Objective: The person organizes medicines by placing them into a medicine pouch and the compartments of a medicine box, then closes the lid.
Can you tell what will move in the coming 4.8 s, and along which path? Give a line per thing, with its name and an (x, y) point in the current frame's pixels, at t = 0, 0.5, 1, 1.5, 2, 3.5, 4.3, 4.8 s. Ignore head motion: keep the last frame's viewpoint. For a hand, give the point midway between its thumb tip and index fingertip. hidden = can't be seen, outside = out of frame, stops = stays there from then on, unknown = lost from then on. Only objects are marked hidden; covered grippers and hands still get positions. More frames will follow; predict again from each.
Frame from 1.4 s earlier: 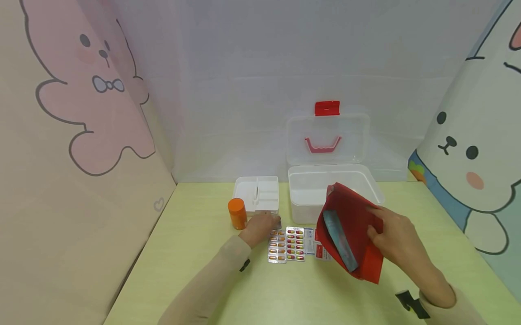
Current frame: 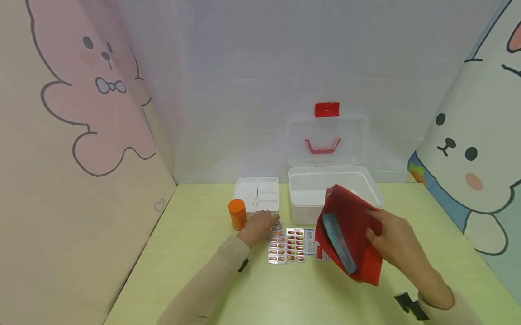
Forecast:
red medicine pouch: (351, 234) (351, 234) (351, 234) (351, 234) (349, 233) (331, 227) (324, 227) (324, 228)
silver blister pack: (274, 221) (275, 221) (275, 221) (274, 214) (268, 205) (319, 219) (322, 221) (321, 223)
left hand: (273, 226) (273, 225) (274, 227) (270, 220) (266, 209) (315, 219) (325, 218) (328, 220)
right hand: (367, 222) (367, 221) (367, 221) (367, 221) (366, 221) (340, 214) (334, 215) (332, 216)

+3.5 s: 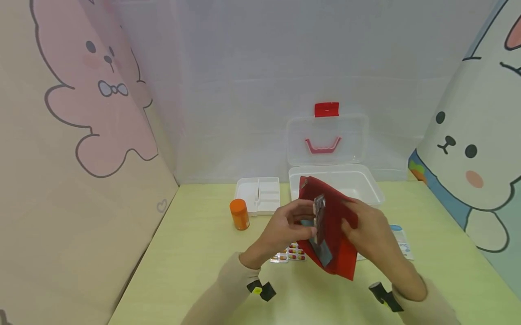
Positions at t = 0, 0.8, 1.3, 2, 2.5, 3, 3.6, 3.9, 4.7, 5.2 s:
red medicine pouch: (331, 226) (324, 226) (324, 226) (327, 226) (330, 226) (335, 224) (342, 223) (344, 224) stops
silver blister pack: (319, 218) (322, 220) (322, 222) (321, 225) (328, 230) (335, 236) (342, 236) (344, 237) stops
blister pack of orange-white capsules: (279, 256) (279, 256) (279, 256) (279, 256) (279, 256) (279, 256) (279, 256) (279, 256) (279, 256) (282, 245)
left hand: (315, 218) (325, 216) (328, 218) (329, 220) (325, 215) (298, 204) (272, 212) (273, 222) (278, 243) (275, 245)
right hand: (340, 212) (334, 213) (332, 214) (338, 215) (340, 213) (350, 212) (357, 212) (360, 212) stops

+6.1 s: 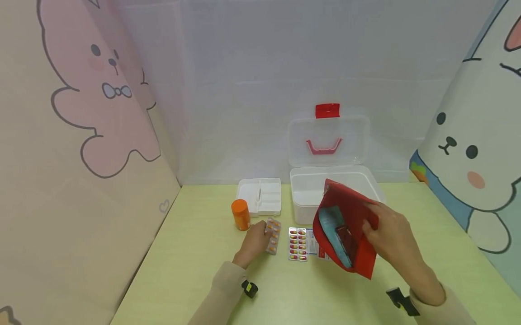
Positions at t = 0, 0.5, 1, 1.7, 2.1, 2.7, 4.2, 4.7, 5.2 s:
red medicine pouch: (348, 227) (348, 226) (345, 221) (338, 219) (331, 219) (329, 220) (319, 229) (318, 231) (315, 233)
silver blister pack: (348, 242) (347, 240) (344, 234) (336, 230) (328, 231) (323, 232) hidden hidden hidden
blister pack of orange-white capsules: (273, 237) (270, 227) (278, 212) (300, 197) (305, 193) (299, 181) (306, 191) (306, 199) (308, 207)
left hand: (270, 233) (267, 223) (271, 214) (284, 213) (290, 217) (291, 220) (303, 225) stops
right hand: (363, 215) (363, 214) (360, 209) (355, 205) (346, 205) (341, 208) (328, 215) (325, 219) (322, 220)

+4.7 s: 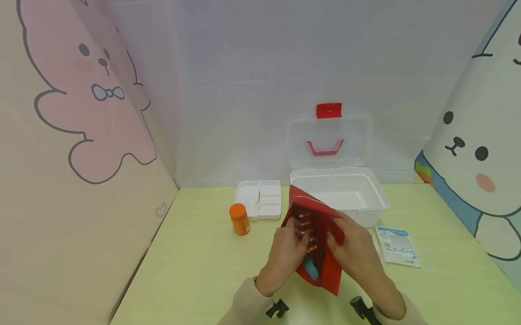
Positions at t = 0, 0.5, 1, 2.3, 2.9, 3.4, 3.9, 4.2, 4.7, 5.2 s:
red medicine pouch: (319, 239) (316, 241) (318, 238) (354, 226) (359, 226) (357, 230) (357, 231) (356, 233) (354, 233) (350, 233)
blister pack of orange-white capsules: (306, 232) (309, 236) (317, 250) (355, 240) (360, 240) (359, 242) (358, 245) (358, 246) (355, 246) (350, 246)
blister pack of red-yellow capsules: (299, 257) (299, 257) (299, 257) (299, 257) (299, 257) (299, 253) (292, 252) (283, 248) (274, 240) (283, 249)
left hand: (305, 231) (305, 229) (308, 230) (291, 231) (297, 246) (295, 248) (289, 241) (281, 234) (274, 226) (283, 226)
right hand: (327, 227) (324, 227) (329, 224) (372, 214) (378, 214) (376, 217) (376, 219) (375, 220) (372, 220) (367, 220)

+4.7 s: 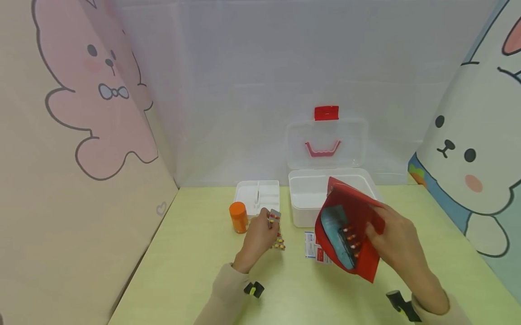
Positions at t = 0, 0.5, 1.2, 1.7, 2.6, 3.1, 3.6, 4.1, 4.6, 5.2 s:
red medicine pouch: (350, 228) (346, 228) (338, 227) (331, 228) (325, 229) (326, 230) (329, 230) (332, 231) (335, 228) (340, 229)
blister pack of orange-white capsules: (351, 241) (346, 241) (335, 240) hidden hidden hidden hidden hidden hidden hidden
blister pack of red-yellow capsules: (276, 229) (286, 230) (311, 236) (323, 238) (326, 232) (328, 234) (331, 243) (331, 240) (336, 238) (342, 238)
left hand: (273, 223) (283, 222) (308, 225) (321, 227) (329, 236) (326, 240) (327, 241) (309, 222) (267, 203) (241, 203)
right hand: (367, 216) (362, 216) (348, 214) (341, 215) (337, 216) (338, 217) (341, 218) (343, 218) (349, 216) (356, 217)

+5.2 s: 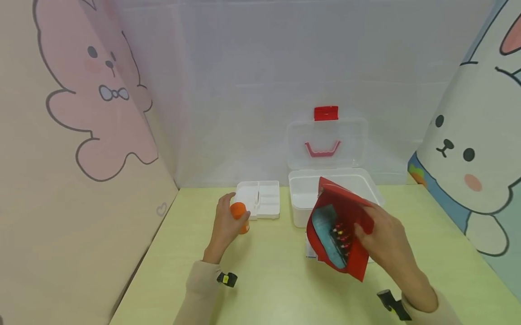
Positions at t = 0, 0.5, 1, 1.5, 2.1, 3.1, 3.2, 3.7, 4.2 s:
red medicine pouch: (340, 228) (341, 228) (341, 229) (339, 228) (332, 228) (331, 229) (332, 229) (329, 230) (327, 231)
orange pill bottle: (240, 218) (239, 217) (239, 217) (244, 205) (260, 213) (318, 227) stops
left hand: (241, 203) (240, 210) (241, 209) (245, 197) (267, 203) (319, 206) (321, 205) (319, 201) (314, 201)
right hand: (356, 216) (357, 217) (356, 218) (354, 216) (346, 216) (339, 217) (339, 217) (335, 218) (332, 219)

